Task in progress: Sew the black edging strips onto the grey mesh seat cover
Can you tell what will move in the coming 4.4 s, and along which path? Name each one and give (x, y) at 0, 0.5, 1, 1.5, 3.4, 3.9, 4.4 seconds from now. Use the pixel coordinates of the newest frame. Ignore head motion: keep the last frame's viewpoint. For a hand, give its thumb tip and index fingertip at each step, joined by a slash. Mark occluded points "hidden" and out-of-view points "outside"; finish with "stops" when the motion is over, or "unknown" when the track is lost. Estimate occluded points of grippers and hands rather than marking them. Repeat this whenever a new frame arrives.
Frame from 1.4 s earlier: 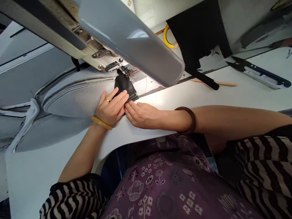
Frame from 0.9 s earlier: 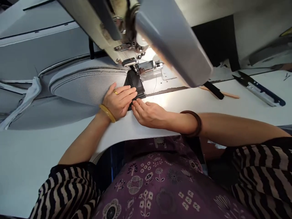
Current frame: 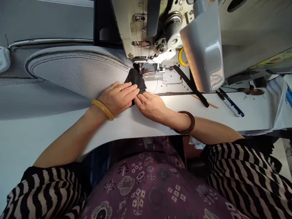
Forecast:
grey mesh and black seat cover: (68, 73) (81, 66) (85, 66) (54, 66) hidden hidden (29, 66)
curved black edging strip with white backing: hidden hidden hidden hidden outside outside (203, 164)
left hand: (130, 98)/(138, 91) (128, 96)/(135, 90) (131, 97)/(137, 89) (135, 91)/(139, 87) unknown
right hand: (137, 99)/(135, 98) (136, 100)/(135, 103) (137, 99)/(137, 105) (139, 97)/(139, 99) outside unknown

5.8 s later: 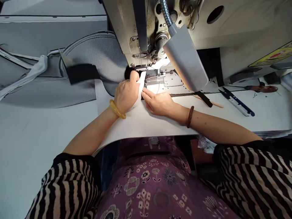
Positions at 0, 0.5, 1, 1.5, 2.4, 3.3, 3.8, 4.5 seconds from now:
grey mesh and black seat cover: (80, 55) (89, 59) (88, 59) (84, 56) (84, 53) (85, 52) (83, 52) (86, 52)
curved black edging strip with white backing: (104, 96) (102, 96) (99, 99) (99, 95) (100, 90) (101, 89) stops
left hand: (138, 82)/(138, 81) (140, 97)/(143, 91) (135, 102)/(144, 89) (139, 101)/(145, 91) (143, 98)/(143, 87) (142, 93)/(142, 85) (142, 91)/(143, 83) (138, 88)/(143, 83)
right hand: (147, 102)/(142, 95) (147, 100)/(143, 98) (148, 98)/(145, 88) (148, 96)/(145, 93) (148, 94)/(147, 88) (147, 91)/(148, 83) stops

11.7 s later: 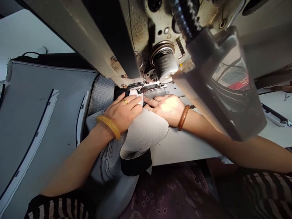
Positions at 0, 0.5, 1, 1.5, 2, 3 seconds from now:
grey mesh and black seat cover: (62, 125) (59, 123) (57, 120) (60, 115) (60, 112) (57, 115)
curved black edging strip with white backing: (142, 134) (138, 132) (139, 131) (141, 129) (140, 127) (137, 124)
left hand: (137, 110)/(138, 111) (133, 110)/(137, 110) (135, 106)/(140, 105) (136, 105)/(138, 103) (135, 104)/(138, 101) (133, 101)/(135, 101)

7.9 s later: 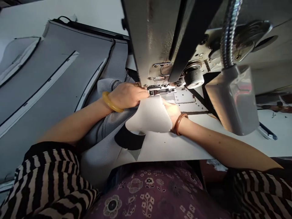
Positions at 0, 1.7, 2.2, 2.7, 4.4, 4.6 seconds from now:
grey mesh and black seat cover: (75, 85) hidden (21, 98) (64, 162) (88, 169) (91, 163)
curved black edging strip with white backing: (146, 119) (201, 180) (161, 117) (162, 110) hidden (134, 96)

